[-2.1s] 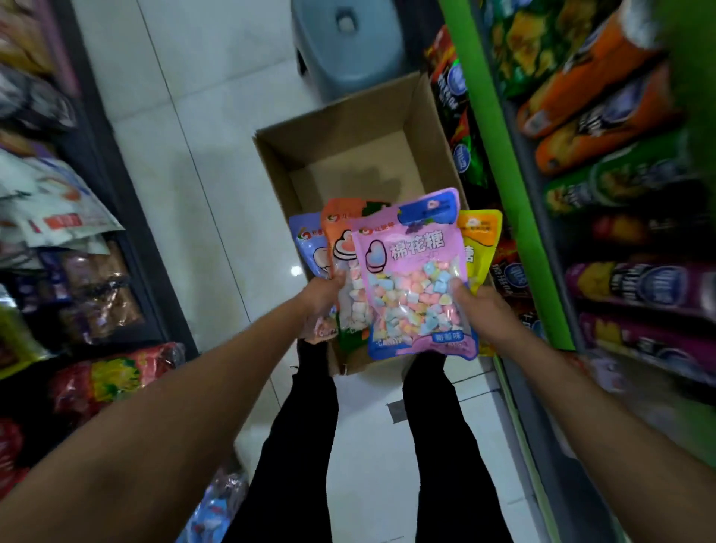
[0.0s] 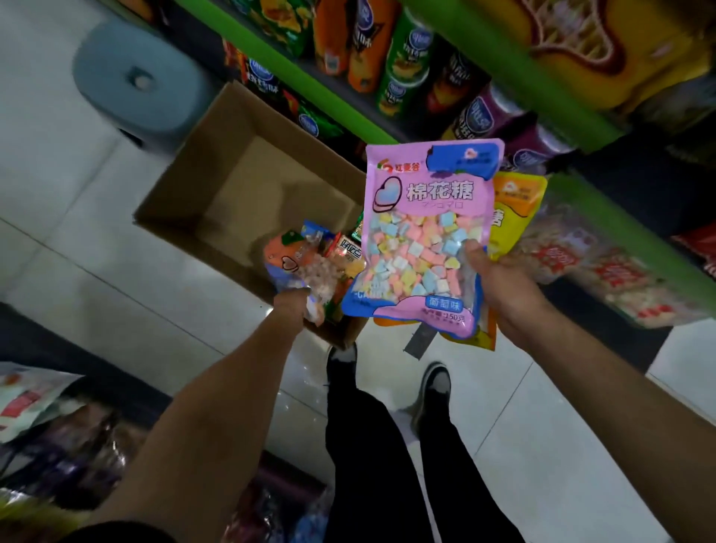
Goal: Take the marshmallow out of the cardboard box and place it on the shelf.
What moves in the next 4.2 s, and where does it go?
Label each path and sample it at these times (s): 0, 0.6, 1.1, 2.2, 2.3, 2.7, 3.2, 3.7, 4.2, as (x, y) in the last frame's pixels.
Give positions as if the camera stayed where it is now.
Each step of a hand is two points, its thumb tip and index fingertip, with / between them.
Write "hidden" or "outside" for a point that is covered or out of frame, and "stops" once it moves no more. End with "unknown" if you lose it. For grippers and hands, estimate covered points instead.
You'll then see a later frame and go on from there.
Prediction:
pink marshmallow bag: (423, 237) outside hidden hidden hidden hidden hidden hidden hidden
yellow marshmallow bag: (506, 230) (701, 298) hidden hidden hidden hidden hidden hidden hidden
blue marshmallow bag: (285, 280) hidden hidden (282, 301) stops
left hand: (315, 295)/(314, 297) (467, 348)/(461, 313) unknown
right hand: (461, 240)/(449, 249) (594, 332)/(581, 335) unknown

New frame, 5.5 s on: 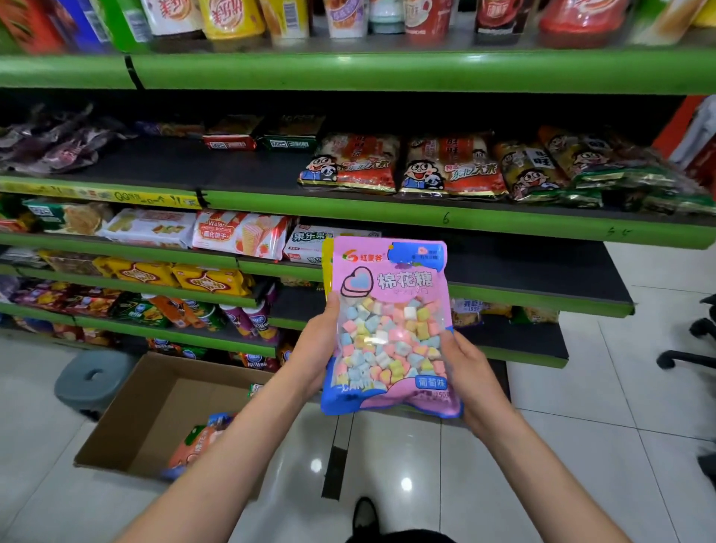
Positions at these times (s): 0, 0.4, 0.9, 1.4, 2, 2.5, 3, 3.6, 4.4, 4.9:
pink marshmallow bag: (390, 327) (423, 302) (421, 255) (421, 248) (431, 249) stops
yellow marshmallow bag: (328, 266) (318, 298) (288, 293) (306, 289) (327, 278) (361, 302) (358, 309) (363, 303) (360, 295) (368, 305)
left hand: (336, 294)/(368, 315) (311, 305)/(315, 294) (283, 306)/(283, 289) (298, 301)/(299, 285) (317, 286)/(321, 273) (328, 289)/(323, 268) (318, 277)/(337, 278) (338, 327)/(346, 309) (332, 318)/(340, 300) (333, 303)/(352, 305)
right hand: (438, 332)/(421, 334) (461, 303)/(449, 310) (442, 241)/(453, 244) (411, 270)/(413, 258) (393, 277)/(390, 282) (396, 295)/(379, 304) (401, 298)/(379, 307) (396, 314)/(380, 316) (397, 322)/(382, 319) (409, 326)/(396, 320)

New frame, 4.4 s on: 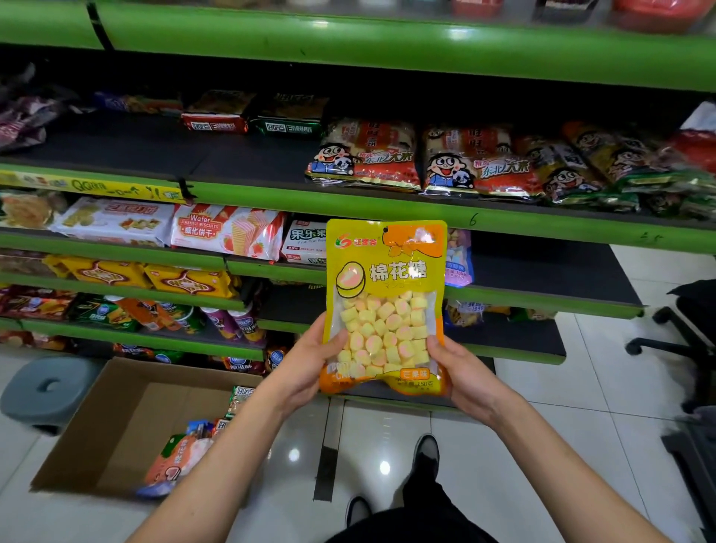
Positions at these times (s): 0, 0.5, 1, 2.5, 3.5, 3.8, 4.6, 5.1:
yellow marshmallow bag: (385, 308) (392, 318) (425, 310) (509, 265) stops
left hand: (352, 334)/(356, 311) (354, 317)/(369, 316) (388, 311)/(399, 311) (484, 275)/(489, 261) (470, 303)/(463, 291) (363, 370)/(366, 371) (165, 482)/(163, 478) (178, 477)/(171, 497)
right hand: (424, 337)/(405, 332) (437, 340)/(418, 332) (462, 325)/(449, 325) (536, 284)/(528, 257) (520, 314)/(509, 299) (421, 346)/(418, 346) (210, 420)/(214, 425) (203, 445)/(207, 440)

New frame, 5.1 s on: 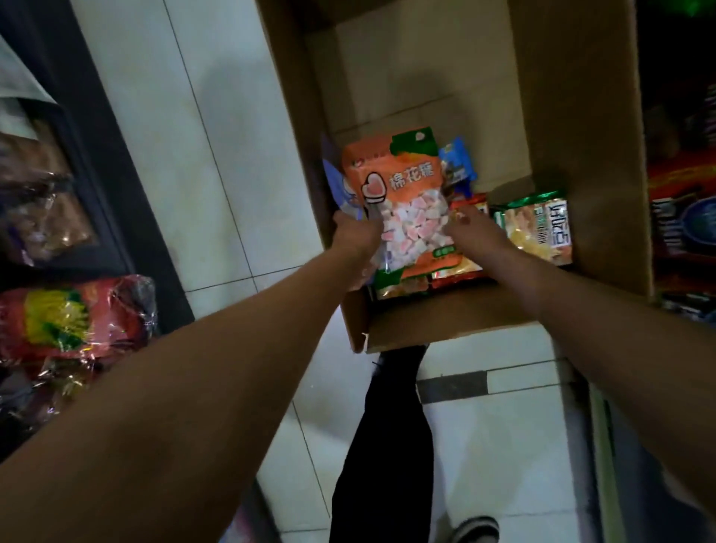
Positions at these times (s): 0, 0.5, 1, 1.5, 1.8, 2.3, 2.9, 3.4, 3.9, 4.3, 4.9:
orange marshmallow bag: (405, 207) (443, 227) outside hidden hidden hidden hidden hidden hidden hidden hidden
blue marshmallow bag: (345, 199) (366, 227) hidden hidden hidden hidden hidden hidden hidden hidden hidden
left hand: (375, 219)/(344, 217) (368, 259)/(367, 221) unknown
right hand: (439, 226)/(446, 215) (450, 272)/(445, 232) outside unknown

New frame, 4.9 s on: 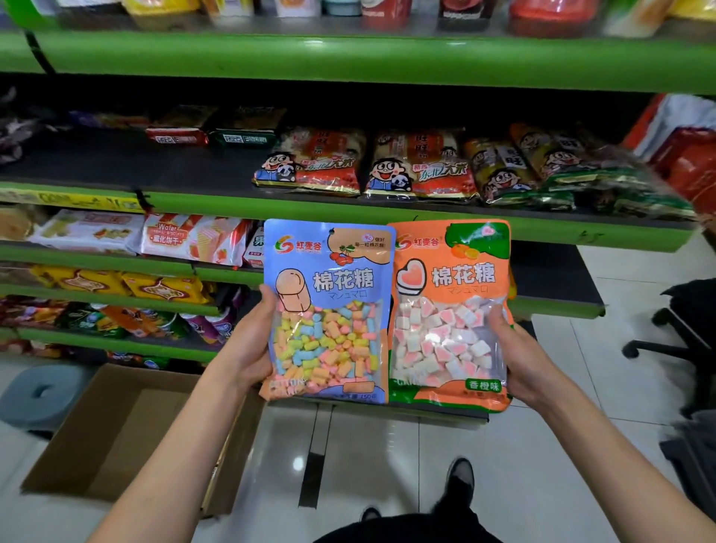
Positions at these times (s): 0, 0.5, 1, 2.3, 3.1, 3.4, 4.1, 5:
orange marshmallow bag: (450, 316) (448, 318) (450, 315) (448, 308) (473, 329) (511, 320) (554, 272) (543, 271)
blue marshmallow bag: (327, 311) (331, 313) (328, 311) (330, 304) (356, 324) (377, 313) (422, 327) (434, 317)
left hand: (270, 281)/(312, 283) (275, 282)/(316, 283) (271, 283)/(311, 284) (278, 272)/(316, 279) (313, 295)/(345, 304) (335, 291)/(366, 298) (383, 311)/(407, 314) (397, 299)/(419, 304)
right hand: (488, 305)/(459, 310) (481, 305)/(452, 306) (493, 297)/(460, 297) (488, 292)/(456, 297) (512, 312)/(484, 324) (543, 310)/(519, 321) (578, 253)/(574, 251) (534, 286)/(530, 262)

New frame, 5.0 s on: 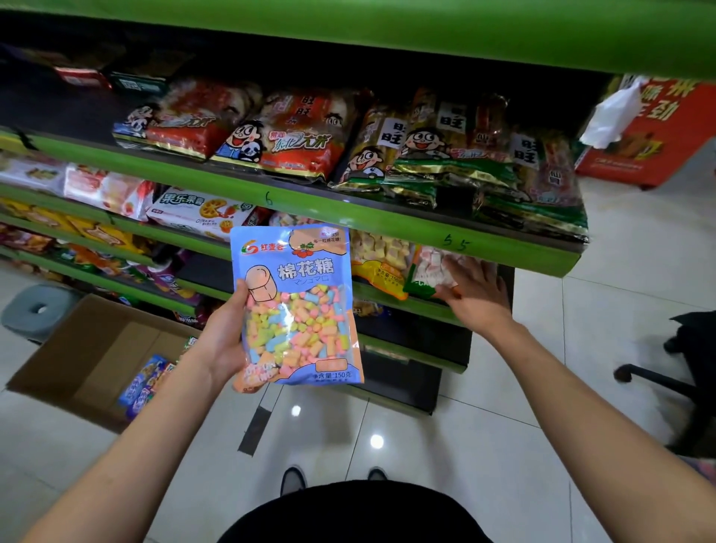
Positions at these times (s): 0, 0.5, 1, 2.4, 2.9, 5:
blue marshmallow bag: (296, 306) (304, 302) (315, 310) (311, 321) (307, 317) (346, 340)
left hand: (249, 280)/(285, 289) (254, 276)/(293, 282) (265, 289)/(301, 294) (248, 295)/(279, 292) (248, 296)/(277, 293) (295, 336)/(298, 321)
right hand: (438, 288)/(446, 261) (424, 295)/(425, 279) (362, 315)/(342, 319) (361, 328)/(341, 338) (362, 322)/(339, 328) unknown

